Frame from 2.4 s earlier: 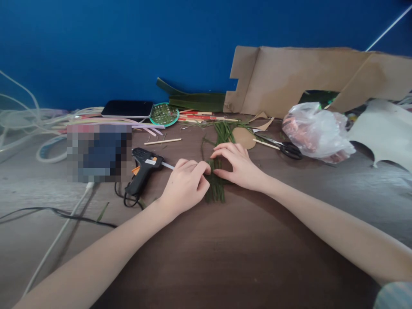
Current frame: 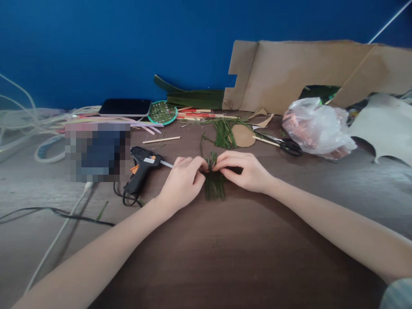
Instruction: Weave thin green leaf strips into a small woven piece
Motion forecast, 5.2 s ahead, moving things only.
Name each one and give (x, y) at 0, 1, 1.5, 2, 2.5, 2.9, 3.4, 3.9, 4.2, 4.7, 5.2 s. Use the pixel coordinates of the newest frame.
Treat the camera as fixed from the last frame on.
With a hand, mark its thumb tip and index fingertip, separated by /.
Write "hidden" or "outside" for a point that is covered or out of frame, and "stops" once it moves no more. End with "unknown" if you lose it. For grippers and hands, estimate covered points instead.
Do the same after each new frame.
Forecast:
left hand: (195, 173)/(206, 172) (198, 171)/(207, 167) (199, 172)/(207, 173) (201, 171)/(207, 173) (200, 171)/(206, 173) (199, 171)/(207, 172) (204, 176)/(205, 170) (206, 176)/(206, 172) (202, 176)/(209, 178) (204, 176)/(208, 182) (203, 176)/(207, 181)
right hand: (223, 168)/(214, 174) (225, 166)/(215, 164) (222, 171)/(214, 168) (222, 173)/(213, 176) (221, 171)/(211, 173) (220, 169)/(209, 172) (220, 170)/(214, 167) (219, 169)/(214, 169) (220, 169)/(214, 171) (230, 166)/(223, 168) (225, 167)/(222, 170)

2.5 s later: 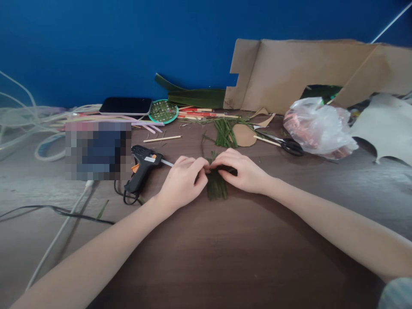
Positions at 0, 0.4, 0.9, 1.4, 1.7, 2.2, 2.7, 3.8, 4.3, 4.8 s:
left hand: (201, 170)/(207, 172) (200, 170)/(208, 171) (205, 175)/(206, 170) (207, 176)/(207, 171) (202, 175)/(210, 177) (205, 175)/(208, 181) (204, 175)/(208, 180) (208, 173)/(218, 168) (206, 172)/(215, 172) (206, 171)/(215, 172)
right hand: (221, 170)/(211, 172) (221, 169)/(210, 171) (220, 169)/(214, 166) (220, 168)/(215, 169) (221, 169)/(215, 170) (230, 166)/(224, 167) (226, 167)/(223, 170) (224, 157)/(214, 155) (218, 165)/(209, 153) (218, 166)/(209, 152)

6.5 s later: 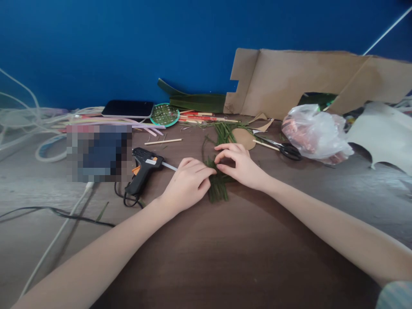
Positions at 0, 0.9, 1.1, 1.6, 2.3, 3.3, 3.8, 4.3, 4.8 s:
left hand: (206, 175)/(216, 176) (206, 176)/(215, 175) (205, 174)/(214, 174) (204, 174)/(215, 167) (205, 176)/(217, 165) (209, 177)/(216, 171) (212, 180)/(220, 171) (212, 180)/(221, 175) (216, 182)/(224, 172)
right hand: (218, 167)/(217, 165) (224, 166)/(214, 164) (224, 167)/(214, 169) (227, 169)/(220, 176) (234, 166)/(226, 169) (228, 168)/(220, 170) (226, 168)/(226, 168) (225, 168)/(229, 169) (225, 163)/(221, 166)

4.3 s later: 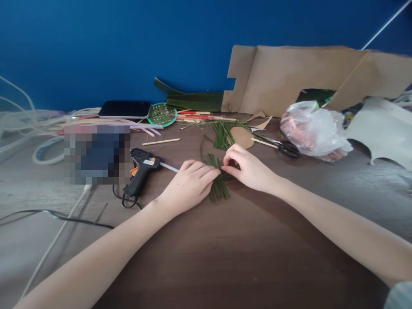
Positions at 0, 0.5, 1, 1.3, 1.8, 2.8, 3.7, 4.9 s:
left hand: (211, 180)/(219, 175) (214, 181)/(222, 171) (212, 176)/(219, 169) (209, 176)/(216, 169) (207, 176)/(215, 168) (207, 178)/(217, 157) (208, 177)/(215, 156) (207, 174)/(208, 177)
right hand: (223, 167)/(228, 168) (223, 162)/(219, 165) (229, 158)/(215, 158) (221, 172)/(216, 160) (222, 172)/(221, 161) (228, 171)/(225, 174) (224, 169)/(221, 170) (221, 173)/(222, 172)

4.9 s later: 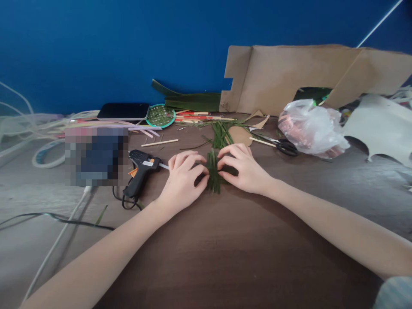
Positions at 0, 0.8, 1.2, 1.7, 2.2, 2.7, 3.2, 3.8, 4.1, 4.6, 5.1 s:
left hand: (206, 174)/(207, 177) (206, 175)/(208, 169) (206, 175)/(207, 170) (207, 175)/(208, 170) (206, 176)/(208, 170) (207, 175)/(208, 170) (206, 175)/(209, 167) (206, 175)/(208, 168) (206, 175)/(207, 167) (211, 180)/(218, 178) (213, 182)/(215, 179)
right hand: (220, 172)/(221, 172) (217, 176)/(218, 169) (217, 176)/(220, 171) (217, 176)/(219, 170) (217, 176)/(222, 171) (217, 176)/(222, 171) (217, 177)/(220, 168) (217, 176)/(219, 169) (217, 176)/(219, 168) (228, 163)/(222, 164) (216, 180)/(222, 173)

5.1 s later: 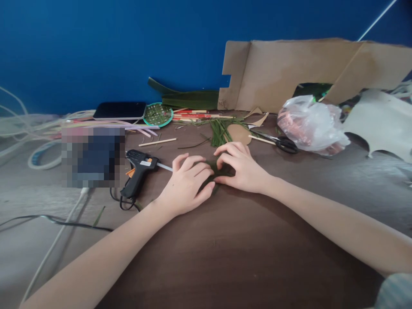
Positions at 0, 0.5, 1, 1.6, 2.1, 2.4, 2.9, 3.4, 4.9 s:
left hand: (211, 181)/(214, 178) (203, 172)/(206, 168) (206, 177)/(207, 168) (207, 177)/(208, 170) (207, 177)/(207, 170) (207, 176)/(208, 170) (216, 190)/(219, 178) (205, 174)/(207, 166) (206, 176)/(207, 167)
right hand: (214, 180)/(221, 172) (220, 172)/(217, 173) (217, 174)/(218, 168) (217, 174)/(220, 169) (217, 175)/(222, 169) (217, 174)/(221, 168) (222, 165)/(222, 166) (216, 172)/(219, 169) (216, 173)/(219, 168)

